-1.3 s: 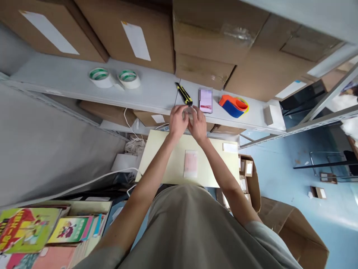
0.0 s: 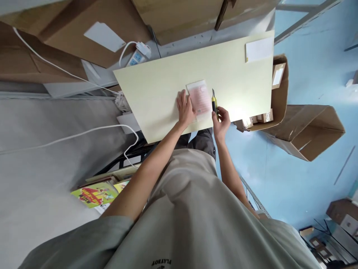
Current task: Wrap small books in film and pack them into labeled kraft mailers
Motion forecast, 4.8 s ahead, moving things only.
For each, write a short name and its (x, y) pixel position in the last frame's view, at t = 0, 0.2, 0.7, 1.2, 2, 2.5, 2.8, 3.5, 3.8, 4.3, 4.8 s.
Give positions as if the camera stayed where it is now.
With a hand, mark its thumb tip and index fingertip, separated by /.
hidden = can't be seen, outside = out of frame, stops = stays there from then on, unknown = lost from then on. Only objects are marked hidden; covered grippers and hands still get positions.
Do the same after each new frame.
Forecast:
yellow and black utility knife: (215, 105) (209, 110) (189, 96) (189, 95) (189, 94) (188, 94) (188, 96) (191, 104) (192, 106) (193, 109) (195, 113)
left hand: (199, 106)/(193, 94) (197, 109)/(191, 95) (192, 106)/(187, 91) (190, 105)/(187, 91) (190, 105)/(185, 90) (190, 105)/(185, 89) (189, 106)/(186, 89) (190, 105)/(186, 91) (190, 105)/(187, 90) (192, 107)/(186, 89) (192, 108)/(187, 88)
right hand: (215, 111)/(216, 104) (207, 114)/(210, 106) (188, 100)/(190, 90) (188, 97)/(190, 90) (186, 97)/(190, 88) (188, 99)/(190, 88) (188, 101)/(190, 89) (192, 109)/(193, 96) (193, 112)/(194, 100) (194, 114)/(195, 103) (198, 120)/(196, 108)

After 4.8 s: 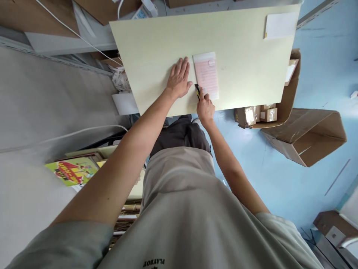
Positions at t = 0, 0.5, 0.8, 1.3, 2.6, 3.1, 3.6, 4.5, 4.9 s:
yellow and black utility knife: (199, 92) (201, 102) (202, 107) (210, 113) hidden hidden hidden hidden hidden
small pink book in clear film: (206, 75) (206, 75) (206, 75) (206, 75) (206, 75) (206, 78) (222, 74) (250, 3) (249, 5)
left hand: (196, 84)/(193, 61) (200, 83)/(194, 58) (202, 79)/(189, 62) (200, 85)/(191, 61) (186, 81)/(187, 74) (201, 89)/(201, 83) (216, 85)/(215, 80) (227, 4)/(212, 25) (224, 4)/(213, 23)
right hand: (201, 100)/(201, 86) (202, 111)/(204, 94) (205, 117)/(204, 100) (210, 119)/(214, 105) outside (212, 74)/(212, 70) (229, 74)/(228, 72) outside outside/(255, 0)

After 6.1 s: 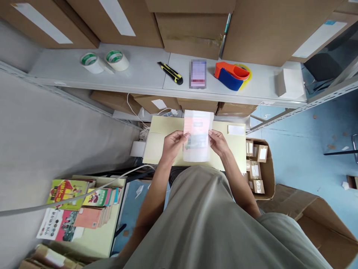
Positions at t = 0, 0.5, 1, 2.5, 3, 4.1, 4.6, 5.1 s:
small pink book in clear film: (197, 135) (197, 127) (195, 133) (150, 127) (160, 123) (161, 128) stops
left hand: (189, 134)/(187, 135) (198, 139)/(197, 135) (187, 133)/(183, 130) (153, 137)/(152, 133) (156, 131)/(156, 130) outside/(71, 254) outside outside
right hand: (208, 131)/(209, 137) (198, 132)/(197, 136) (203, 133)/(206, 131) (148, 129)/(154, 135) (158, 133)/(157, 131) (78, 253)/(80, 239) outside outside

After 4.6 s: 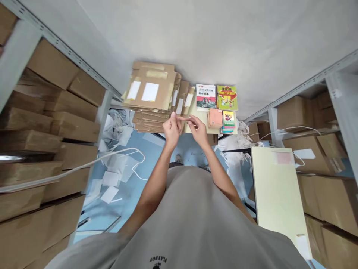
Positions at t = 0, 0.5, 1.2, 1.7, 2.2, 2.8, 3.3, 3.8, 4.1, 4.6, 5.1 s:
small kraft box with white labels: (150, 86) (150, 86) (177, 89) (235, 123) (276, 167) (290, 192) (292, 196) (302, 200) (301, 199) (302, 200) (308, 202)
left hand: (172, 112)/(183, 122) (126, 101)/(135, 122) (160, 105)/(160, 109) (214, 121)/(207, 122) (266, 151)/(260, 149) (285, 171)/(284, 173) (294, 182)/(283, 178) (296, 186)/(287, 180) (285, 183)/(285, 181) (290, 186)/(299, 179) (298, 187)/(295, 183)
right hand: (187, 120)/(186, 115) (162, 107)/(166, 111) (179, 117)/(184, 122) (262, 159)/(269, 156) (297, 192)/(292, 191) (296, 214)/(293, 210) (307, 216)/(295, 208) (316, 218)/(305, 217) (305, 218)/(302, 212) (305, 214)/(313, 217) (316, 220)/(305, 214)

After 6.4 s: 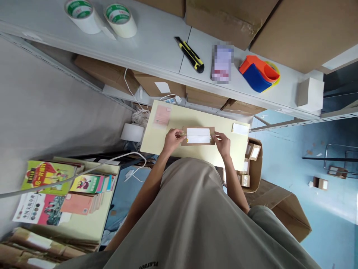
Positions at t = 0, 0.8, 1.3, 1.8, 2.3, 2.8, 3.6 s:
small kraft box with white labels: (199, 135) (198, 136) (202, 141) (202, 141) (202, 141) (202, 141) (192, 140)
orange and blue tape dispenser: (259, 74) (259, 74) (259, 74) (257, 75) (230, 110) (210, 133) (207, 146)
left hand: (185, 136)/(182, 133) (187, 134)/(180, 132) (193, 125)/(191, 115) (259, 88)/(265, 78) (217, 133)/(214, 128) (207, 147)/(204, 143) (192, 138)/(192, 140)
right hand: (213, 134)/(213, 133) (212, 135)/(214, 135) (219, 124)/(220, 121) (247, 82)/(255, 73) (224, 118)/(227, 115) (205, 142)/(207, 136) (206, 158)/(211, 148)

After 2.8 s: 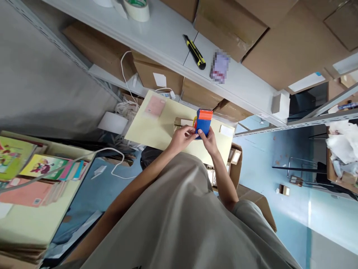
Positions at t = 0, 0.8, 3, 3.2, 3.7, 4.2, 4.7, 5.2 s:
small kraft box with white labels: (185, 126) (185, 128) (187, 128) (185, 128) (186, 128) (188, 129) (193, 129) (193, 130)
orange and blue tape dispenser: (203, 124) (199, 135) (187, 119) (188, 120) (194, 122) (208, 126) stops
left hand: (200, 134)/(196, 132) (187, 124)/(186, 127) (176, 125)/(174, 127) (174, 128)/(171, 126) (182, 130)/(182, 124) (181, 134)/(179, 127) (189, 139)/(184, 119) (190, 141)/(191, 122)
right hand: (199, 128)/(199, 127) (198, 144)/(202, 137) (174, 123)/(191, 122) (175, 124)/(193, 124) (183, 127)/(197, 124) (200, 131)/(214, 130) (199, 133)/(207, 132) (199, 131)/(208, 134)

